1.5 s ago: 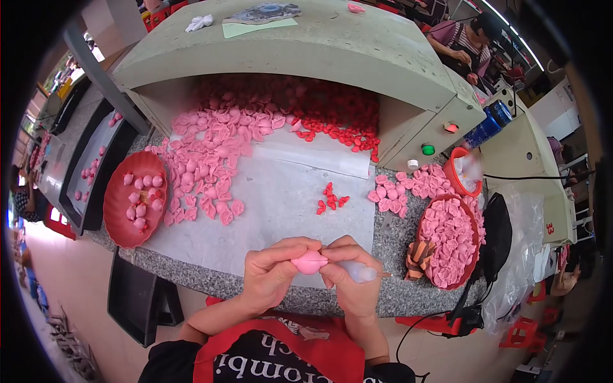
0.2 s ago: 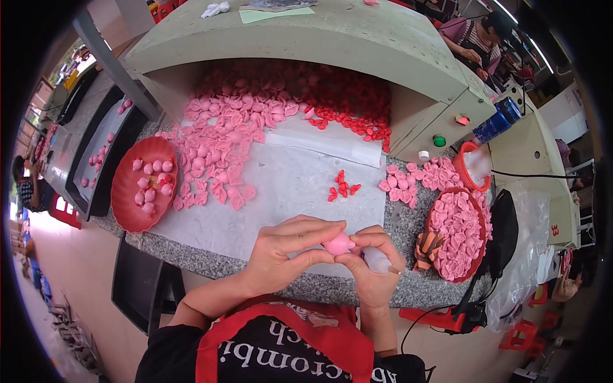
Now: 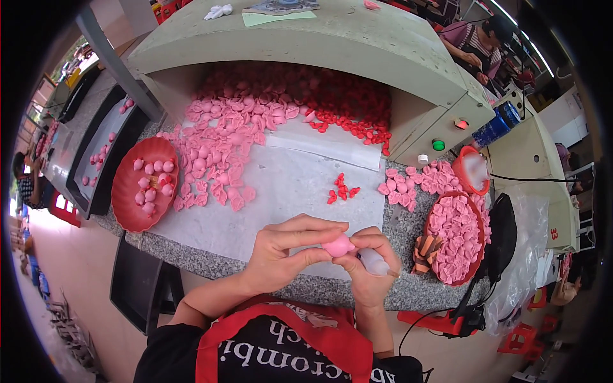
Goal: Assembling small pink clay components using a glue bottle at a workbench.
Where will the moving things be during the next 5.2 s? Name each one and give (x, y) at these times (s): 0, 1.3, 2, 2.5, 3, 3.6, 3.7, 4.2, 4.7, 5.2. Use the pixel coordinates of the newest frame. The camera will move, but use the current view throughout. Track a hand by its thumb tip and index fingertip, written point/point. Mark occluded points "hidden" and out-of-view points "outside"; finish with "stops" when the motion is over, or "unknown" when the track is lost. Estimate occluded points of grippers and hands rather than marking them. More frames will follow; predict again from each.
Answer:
pink clay figure with red feet: (338, 246) (334, 239) (331, 256) (334, 245) (336, 230) (327, 240) (326, 240) (322, 237) (323, 239) (327, 234)
translucent glue bottle: (374, 262) (374, 248) (363, 249) (372, 249) (358, 271) (358, 275) (358, 276) (355, 270) (355, 283) (357, 273)
left hand: (330, 260)/(341, 233) (313, 224)/(339, 228) (318, 248)/(336, 249) (319, 240)/(343, 239) (320, 227)/(344, 218) (320, 248)/(334, 224) (320, 251)/(334, 229) (315, 248)/(331, 231) (322, 251)/(328, 236) (320, 243)/(333, 229)
right hand: (330, 262)/(352, 243) (348, 245)/(345, 221) (337, 259)/(330, 240) (335, 260)/(335, 236) (336, 248)/(347, 245) (336, 252)/(346, 250) (335, 252)/(346, 250) (331, 249)/(343, 246) (334, 253)/(352, 256) (336, 247)/(350, 247)

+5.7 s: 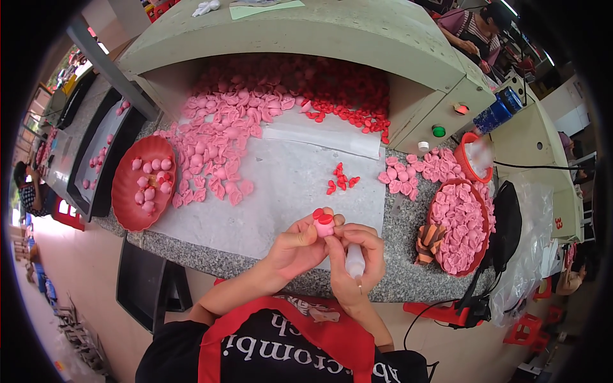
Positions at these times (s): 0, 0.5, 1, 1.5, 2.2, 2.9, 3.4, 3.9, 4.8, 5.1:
pink clay figure with red feet: (324, 223) (323, 226) (336, 227) (339, 230) (335, 252) (328, 239) stops
translucent glue bottle: (354, 261) (353, 263) (360, 250) (364, 247) (373, 236) (358, 236) (359, 234) (360, 240) (368, 242) (367, 249)
left hand: (308, 228)/(331, 215) (310, 236)/(328, 220) (329, 235)/(336, 214) (330, 237)/(337, 219) (334, 264)/(347, 239) (323, 236)/(339, 223) (325, 231)/(341, 222) (331, 237)/(343, 226) (317, 225)/(333, 220) (322, 242)/(334, 219)
right hand: (331, 238)/(348, 234) (333, 238)/(347, 233) (334, 239)/(345, 209) (340, 234)/(345, 214) (356, 235)/(347, 213) (334, 243)/(326, 225) (333, 237)/(326, 220) (335, 243)/(326, 224) (338, 245)/(333, 226) (332, 254)/(336, 230)

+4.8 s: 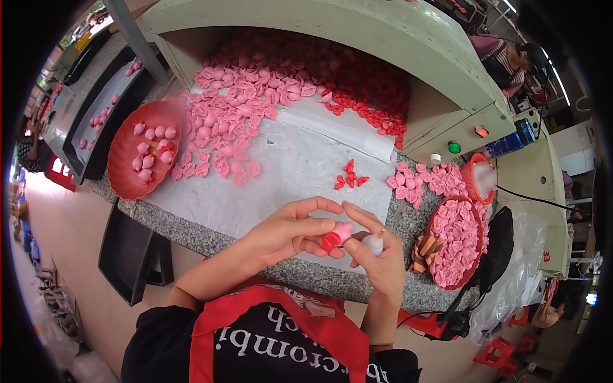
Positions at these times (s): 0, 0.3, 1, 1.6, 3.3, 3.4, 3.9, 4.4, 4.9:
pink clay figure with red feet: (337, 236) (337, 236) (328, 241) (342, 240) (337, 236) (337, 236) (352, 222) (346, 219) (330, 211)
translucent glue bottle: (373, 244) (374, 252) (366, 256) (370, 247) (366, 249) (365, 249) (376, 240) (361, 243) (347, 240)
left hand: (328, 220)/(343, 217) (331, 238)/(345, 217) (326, 248)/(337, 224) (339, 250)/(343, 224) (329, 230)/(333, 218) (329, 229)/(333, 218) (336, 226)/(341, 214) (327, 232)/(343, 213) (318, 220)/(327, 204)
right hand: (343, 243)/(340, 223) (337, 251)/(346, 228) (332, 247)/(338, 238) (354, 242)/(353, 221) (337, 244)/(340, 215) (337, 244)/(340, 215) (350, 227)/(349, 206) (356, 223)/(346, 206) (342, 217)/(334, 204)

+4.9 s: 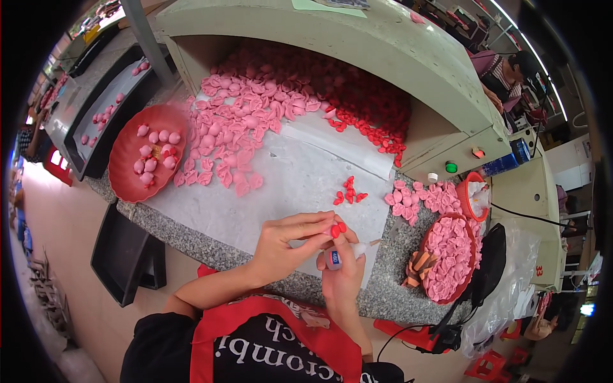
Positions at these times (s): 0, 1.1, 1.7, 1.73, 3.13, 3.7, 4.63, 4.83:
pink clay figure with red feet: (336, 229) (134, 171) stops
translucent glue bottle: (346, 255) (376, 201) (374, 205) (376, 207) (356, 247) (345, 245) (379, 258) (380, 281)
pink clay half shell: hidden hidden (316, 211) (319, 213) (323, 231) (326, 232) (333, 228) (333, 234)
red clay feet piece: (361, 197) (361, 197) (359, 202) (360, 204) (330, 236) (336, 236) (316, 235) (317, 239)
left hand: (319, 235)/(328, 220) (261, 146)/(265, 137) (309, 209)/(318, 200) (312, 213)/(321, 203) (322, 237)/(324, 225) (327, 237)/(328, 225) (311, 214)/(333, 210) (311, 217)/(333, 217)
right hand: (342, 233)/(335, 219) (363, 193)/(371, 191) (364, 193)/(364, 195) (367, 195)/(361, 196) (320, 250)/(329, 233) (326, 234)/(337, 230) (369, 268)/(384, 240) (366, 285)/(385, 263)

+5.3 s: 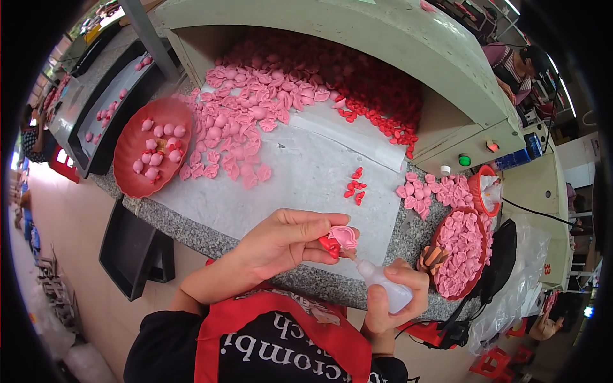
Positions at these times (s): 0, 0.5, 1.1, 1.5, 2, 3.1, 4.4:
translucent glue bottle: (387, 287) (385, 288) (386, 289) (388, 291) (387, 291) (387, 295) (385, 302)

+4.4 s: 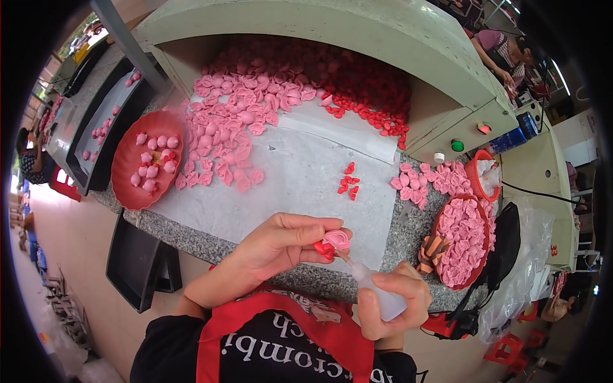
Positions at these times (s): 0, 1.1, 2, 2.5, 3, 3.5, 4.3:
translucent glue bottle: (381, 296) (376, 293) (389, 290) stops
pink clay half shell: (336, 239) (336, 236) (338, 235) (335, 234) (332, 234) (328, 230) (325, 225)
red clay feet piece: (325, 250) (326, 247) (330, 248) (325, 245) (323, 245) (320, 241) (318, 238)
left hand: (317, 227)/(338, 224) (317, 226)/(338, 218) (317, 229)/(338, 215) (312, 229)/(333, 213) (311, 230)/(330, 213) (306, 225)/(327, 208) (301, 216)/(326, 206)
right hand: (365, 288)/(379, 277) (357, 282)/(374, 275) (375, 280)/(389, 273) (377, 279)/(391, 272) (374, 278)/(388, 273) (373, 273)/(390, 268) (372, 272)/(389, 267)

